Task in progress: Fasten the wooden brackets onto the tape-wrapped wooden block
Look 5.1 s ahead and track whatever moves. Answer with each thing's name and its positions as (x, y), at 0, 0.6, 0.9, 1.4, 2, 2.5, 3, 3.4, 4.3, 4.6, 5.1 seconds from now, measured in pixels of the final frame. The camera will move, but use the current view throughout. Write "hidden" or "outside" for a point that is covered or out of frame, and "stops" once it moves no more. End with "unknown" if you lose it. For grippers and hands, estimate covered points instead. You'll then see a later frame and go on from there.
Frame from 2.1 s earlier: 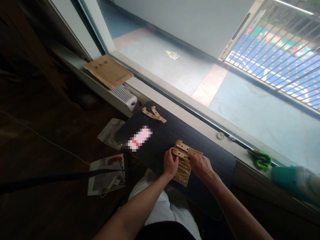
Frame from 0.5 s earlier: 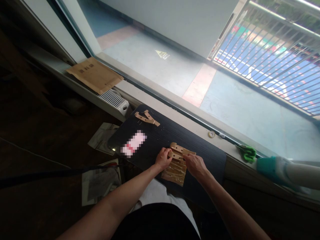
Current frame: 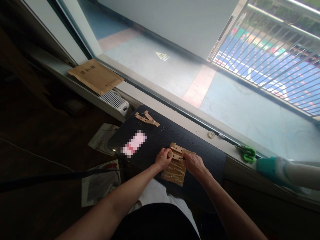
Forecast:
small dark hex key: (183, 158) (183, 158) (183, 158) (183, 158) (183, 157) (183, 157) hidden hidden (184, 158) (183, 158) (191, 161)

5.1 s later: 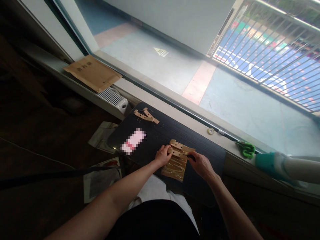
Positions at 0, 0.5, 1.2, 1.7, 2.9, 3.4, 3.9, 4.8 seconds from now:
small dark hex key: (190, 157) (184, 157) (183, 155) (183, 153) (183, 153) (182, 154) hidden hidden

